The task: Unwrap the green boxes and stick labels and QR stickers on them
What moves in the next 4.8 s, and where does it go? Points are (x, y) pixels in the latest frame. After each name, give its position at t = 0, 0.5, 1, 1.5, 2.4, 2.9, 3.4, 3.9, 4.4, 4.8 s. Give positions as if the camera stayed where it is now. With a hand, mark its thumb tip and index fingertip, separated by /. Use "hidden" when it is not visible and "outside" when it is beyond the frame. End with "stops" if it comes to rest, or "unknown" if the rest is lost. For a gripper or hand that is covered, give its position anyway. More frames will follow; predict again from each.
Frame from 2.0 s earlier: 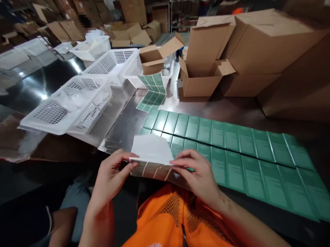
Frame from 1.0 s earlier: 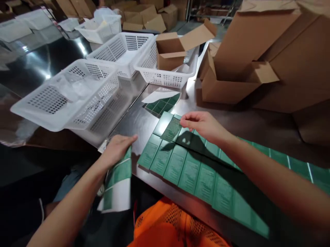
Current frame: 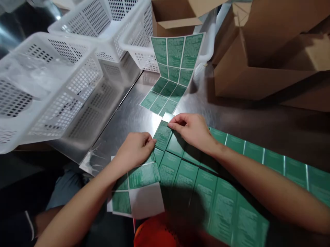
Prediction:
partly used green label sheet: (137, 189) (132, 187) (141, 187) (129, 185) (154, 198) (156, 197) (166, 200) (162, 218) (152, 233) (160, 213)
green label sticker: hidden hidden hidden outside (180, 141) (179, 141) (185, 143) stops
green label sticker: hidden hidden hidden hidden hidden hidden hidden hidden (243, 159) (204, 151)
left hand: (155, 140)/(148, 149) (156, 140)/(148, 148) (116, 131)/(122, 139) (118, 128)/(123, 127) (172, 145)/(166, 154) (171, 144)/(167, 151) (157, 141)/(153, 136) (172, 167)/(161, 141) (200, 164)/(191, 145) (194, 155)/(184, 164)
right hand: (169, 124)/(170, 125) (169, 124)/(173, 123) (148, 174)/(154, 150) outside (185, 128)/(189, 133) (184, 129)/(188, 133) (181, 159)/(185, 145) (176, 244)/(176, 236) (261, 157)/(252, 151) (208, 136)/(209, 139)

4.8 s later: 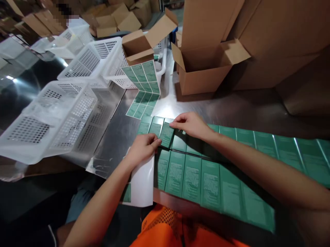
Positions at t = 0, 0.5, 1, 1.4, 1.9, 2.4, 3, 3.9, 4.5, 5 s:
partly used green label sheet: (139, 181) (144, 179) (145, 173) (133, 166) (141, 180) (137, 245) hidden (141, 229) (138, 187) (145, 179)
green label sticker: hidden hidden hidden hidden hidden hidden hidden (199, 205) (179, 139) (179, 140)
left hand: (162, 139)/(156, 148) (163, 141)/(157, 148) (134, 126)/(135, 140) (67, 135)/(84, 135) (128, 209)/(121, 180) outside/(104, 244) unknown
right hand: (169, 124)/(173, 126) (168, 126)/(172, 129) (162, 136)/(169, 127) (147, 185)/(154, 148) (163, 200)/(158, 181) (181, 245)/(177, 238) unknown

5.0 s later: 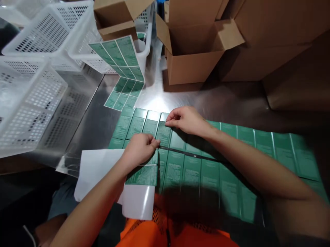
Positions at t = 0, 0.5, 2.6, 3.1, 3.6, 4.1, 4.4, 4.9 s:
partly used green label sheet: (121, 180) (120, 180) outside (129, 198) (139, 186) (145, 191) (145, 190) (139, 192)
green label sticker: hidden hidden (206, 145) (181, 137) (187, 128) (178, 135) stops
left hand: (159, 140)/(154, 150) (160, 140)/(153, 148) (83, 162)/(109, 167) (172, 146)/(166, 151) (174, 138)/(171, 136) (173, 142)/(168, 152) (173, 142)/(168, 152) (171, 142)/(164, 151)
right hand: (165, 124)/(167, 124) (165, 124)/(168, 123) (241, 167)/(232, 157) (189, 128)/(187, 125) (195, 122)/(195, 124) (181, 124)/(184, 126) (180, 124)/(183, 126) (180, 126)/(188, 112)

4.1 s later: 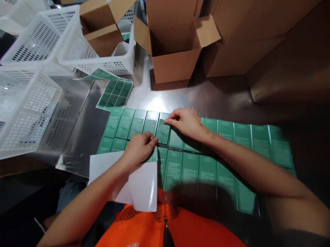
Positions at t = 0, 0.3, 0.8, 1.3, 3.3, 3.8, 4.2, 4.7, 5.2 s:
partly used green label sheet: (129, 181) (129, 180) (124, 183) (120, 177) hidden hidden hidden hidden hidden
green label sticker: hidden hidden hidden hidden hidden (210, 181) (189, 142) (187, 136) (183, 139)
left hand: (157, 138)/(152, 147) (158, 138)/(153, 147) (155, 137)/(150, 146) (92, 122)/(108, 130) (49, 92)/(43, 76) (176, 142)/(172, 148) (173, 141)/(169, 149) (173, 141)/(169, 147) (171, 145)/(167, 150)
right hand: (164, 120)/(167, 122) (163, 121)/(167, 122) (165, 122)/(171, 109) (128, 146)/(125, 139) (183, 145)/(198, 141) (189, 130)/(197, 127) (179, 124)/(185, 127) (179, 124)/(186, 127) (183, 120)/(186, 116)

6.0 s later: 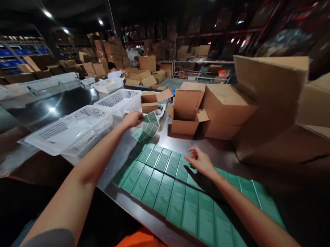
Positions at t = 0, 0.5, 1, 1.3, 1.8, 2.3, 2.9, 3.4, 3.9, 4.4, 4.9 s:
full green label sheet: (146, 128) (136, 122) (161, 149) (166, 186) (160, 197) (159, 197) (157, 192) (154, 205) (164, 216) (164, 212) (157, 205)
green label sticker: hidden hidden hidden hidden hidden hidden (181, 182) (201, 173) (193, 174) stops
left hand: (143, 120)/(142, 121) (136, 121)/(138, 118) unknown
right hand: (185, 155)/(188, 151) (151, 125)/(161, 111) (209, 140)/(229, 125) (200, 178)/(206, 168) (191, 180)/(198, 173) (191, 181)/(203, 170) (189, 193)/(184, 194) (209, 168)/(208, 168) (196, 167)/(199, 159) (197, 168)/(200, 160) (196, 168)/(201, 158)

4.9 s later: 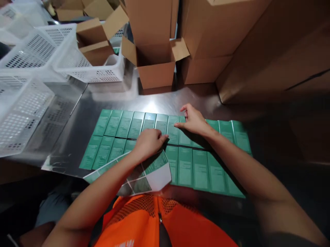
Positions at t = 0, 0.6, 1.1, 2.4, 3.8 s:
full green label sheet: (137, 173) (134, 178) (117, 194) (113, 236) (128, 234)
green label sticker: hidden hidden hidden (175, 174) (169, 168)
left hand: (166, 134)/(160, 142) (142, 151)/(139, 138) (118, 177)/(112, 176) (163, 179)/(159, 183) (165, 183)/(156, 185)
right hand: (175, 125)/(181, 112) (156, 156)/(162, 145) (140, 171)/(143, 162) (178, 162)/(179, 160) (174, 157)/(175, 146)

